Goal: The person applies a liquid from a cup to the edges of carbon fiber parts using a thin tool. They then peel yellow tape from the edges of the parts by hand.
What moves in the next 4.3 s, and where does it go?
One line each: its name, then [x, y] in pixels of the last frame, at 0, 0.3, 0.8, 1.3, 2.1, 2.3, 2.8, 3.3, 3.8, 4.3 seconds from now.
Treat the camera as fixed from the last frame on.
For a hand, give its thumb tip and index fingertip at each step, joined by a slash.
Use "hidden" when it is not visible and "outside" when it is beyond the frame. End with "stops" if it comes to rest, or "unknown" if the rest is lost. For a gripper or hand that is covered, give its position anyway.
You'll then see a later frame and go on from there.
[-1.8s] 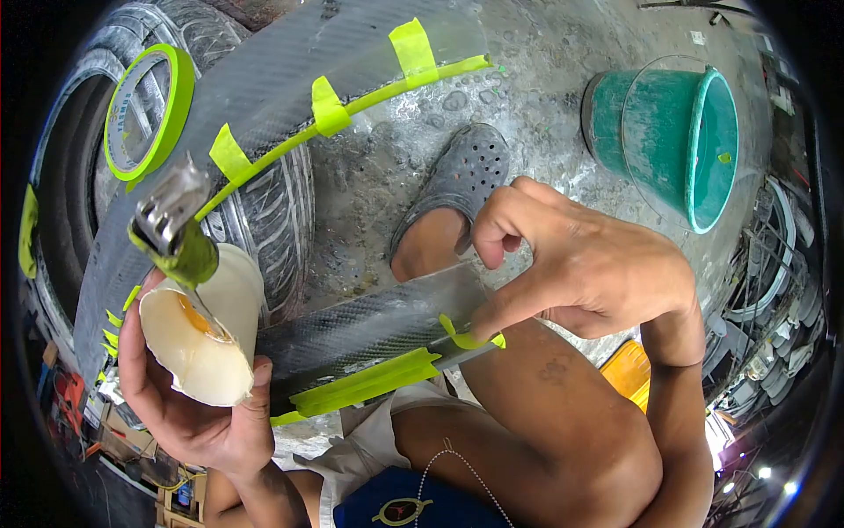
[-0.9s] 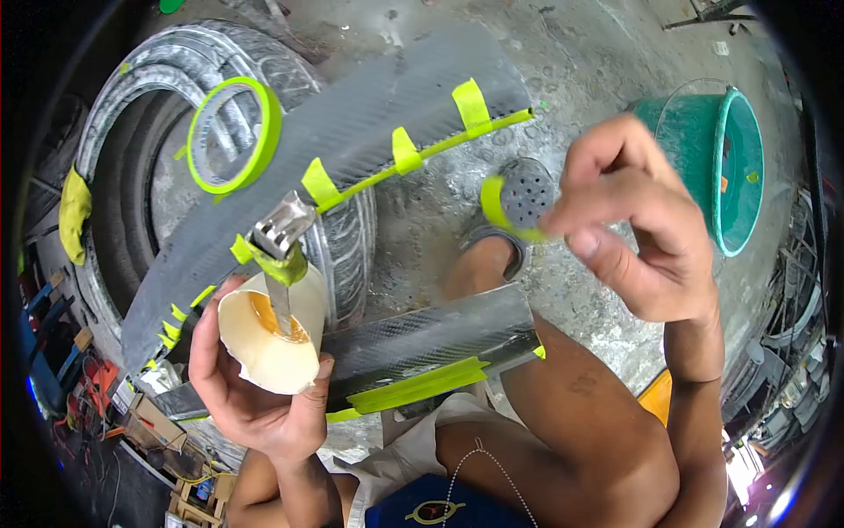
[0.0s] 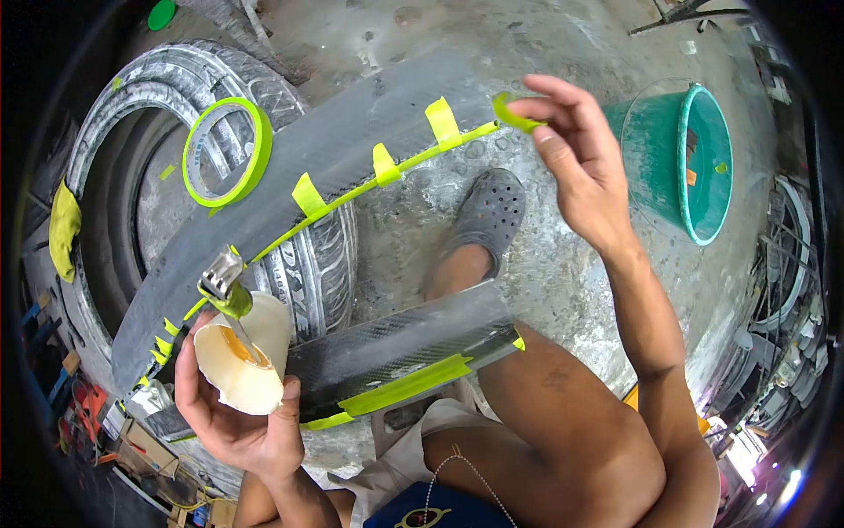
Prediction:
white paper cup: [244, 354] [259, 351] [437, 300] [472, 221] [401, 225] [357, 252] [372, 341] [428, 347] [426, 350] [391, 354]
thin metal tool with tape-wrapped handle: [236, 312] [254, 307] [532, 261] [613, 172] [597, 142] [611, 142] [515, 380] [547, 299] [567, 307] [570, 305]
left hand: [292, 376]/[185, 336] [310, 374]/[196, 332] [435, 332]/[389, 249] [463, 256]/[436, 169] [412, 269]/[356, 177] [386, 295]/[307, 210] [384, 369]/[311, 300] [418, 378]/[393, 313] [419, 382]/[393, 317] [401, 391]/[337, 324]
right hand: [542, 130]/[531, 79] [529, 158]/[517, 86] [533, 324]/[529, 198] [659, 164]/[654, 146] [621, 145]/[634, 127] [646, 153]/[656, 134] [514, 412]/[556, 306] [607, 279]/[588, 235] [605, 297]/[604, 263] [602, 313]/[605, 271]

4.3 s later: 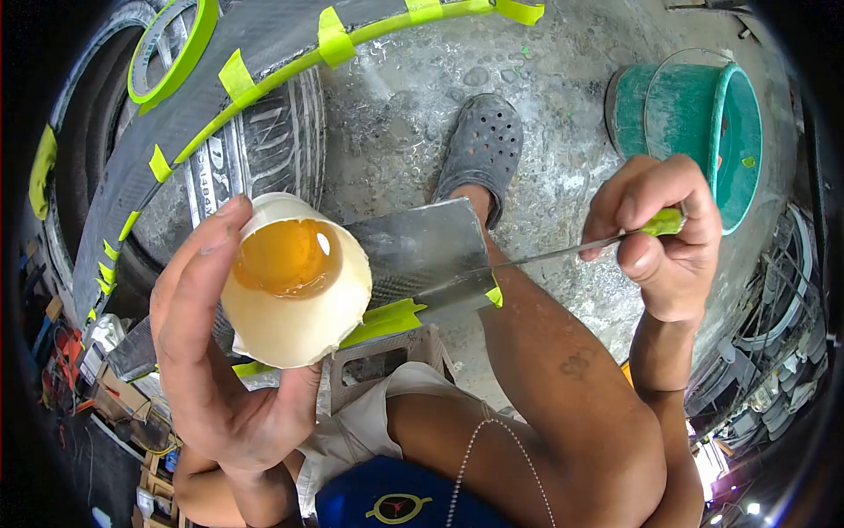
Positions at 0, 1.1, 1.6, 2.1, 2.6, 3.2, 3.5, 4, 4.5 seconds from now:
white paper cup: [295, 281] [355, 276] [327, 272] [302, 273] [234, 274] [182, 282] [241, 283] [402, 284] [378, 121]
thin metal tool with tape-wrapped handle: [580, 247] [516, 266] [582, 248] [575, 296] [566, 317] [573, 330] [559, 329] [680, 266] [702, 323]
left hand: [313, 340]/[212, 224] [369, 346]/[294, 216] [328, 320]/[244, 202] [328, 319]/[214, 204] [287, 317]/[147, 213] [229, 317]/[108, 240] unknown
right hand: [628, 266]/[636, 207] [587, 302]/[620, 208] [661, 244]/[651, 191] [595, 334]/[629, 286] [585, 374]/[612, 336] [596, 390]/[633, 355] [564, 396]/[606, 345] [756, 261]/[726, 206] [746, 392]/[794, 395]

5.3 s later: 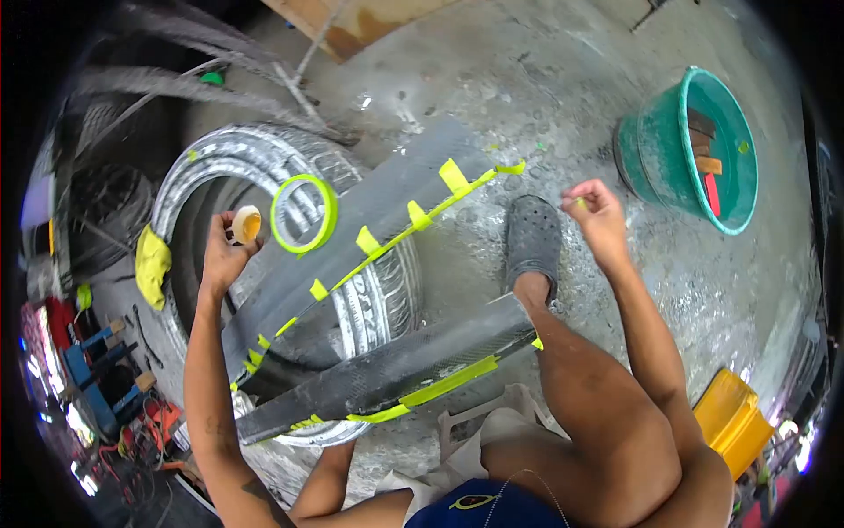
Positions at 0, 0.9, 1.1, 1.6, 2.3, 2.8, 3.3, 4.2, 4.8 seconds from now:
thin metal tool with tape-wrapped handle: [570, 201] [522, 231] stops
short strip of yellow-green tape: [510, 169] [510, 169] [510, 169] [512, 134] [515, 331] [518, 329] stops
left hand: [255, 236]/[236, 215] [273, 246]/[272, 223] [262, 238]/[263, 216] [221, 342]/[216, 327] [489, 339]/[494, 300] [485, 344]/[489, 330] [474, 350]/[473, 340] [485, 348]/[487, 340] [490, 352]/[485, 341]
right hand: [567, 199]/[572, 192] [546, 230]/[539, 221] [550, 196]/[549, 178] [525, 138]/[516, 133] [557, 314]/[536, 334] [555, 327]/[543, 324] [541, 327]/[538, 304] [544, 328]/[544, 301] [540, 325]/[543, 293]

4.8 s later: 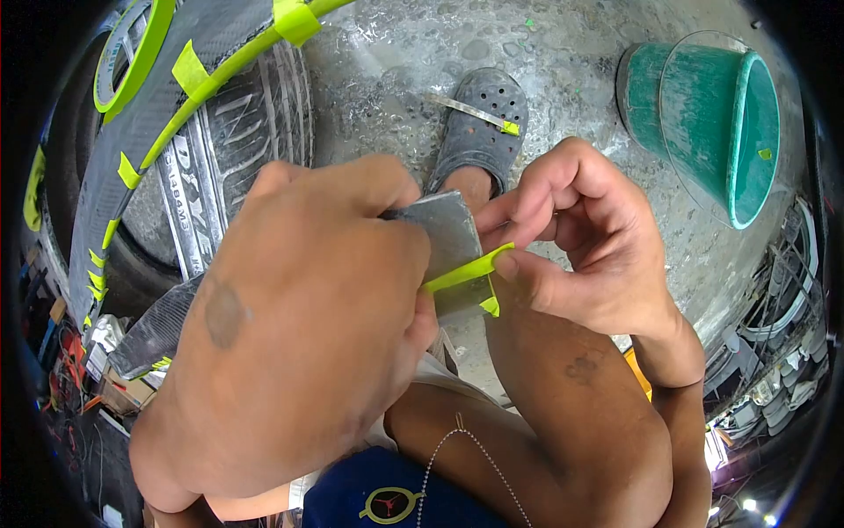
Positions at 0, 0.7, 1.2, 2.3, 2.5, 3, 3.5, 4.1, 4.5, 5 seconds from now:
short strip of yellow-green tape: [468, 271] [476, 271] [463, 274] [454, 270] [450, 268] [445, 265] [444, 264] [444, 264] [445, 264] [436, 270]
left hand: [396, 305]/[386, 288] [402, 294]/[387, 290] [396, 311]/[361, 280] [384, 273]/[443, 189] [398, 278]/[463, 199] [388, 274]/[456, 200] [393, 278]/[449, 195] [392, 272]/[446, 193] [381, 280]/[452, 181] [162, 309]/[154, 207]
right hand: [501, 269]/[522, 209] [505, 268]/[527, 206] [503, 264]/[526, 196] [488, 253]/[501, 147] [484, 246]/[463, 144] [495, 226]/[453, 162] [482, 220]/[448, 164] [478, 225]/[453, 164] [477, 229]/[446, 149] [502, 169]/[478, 128]

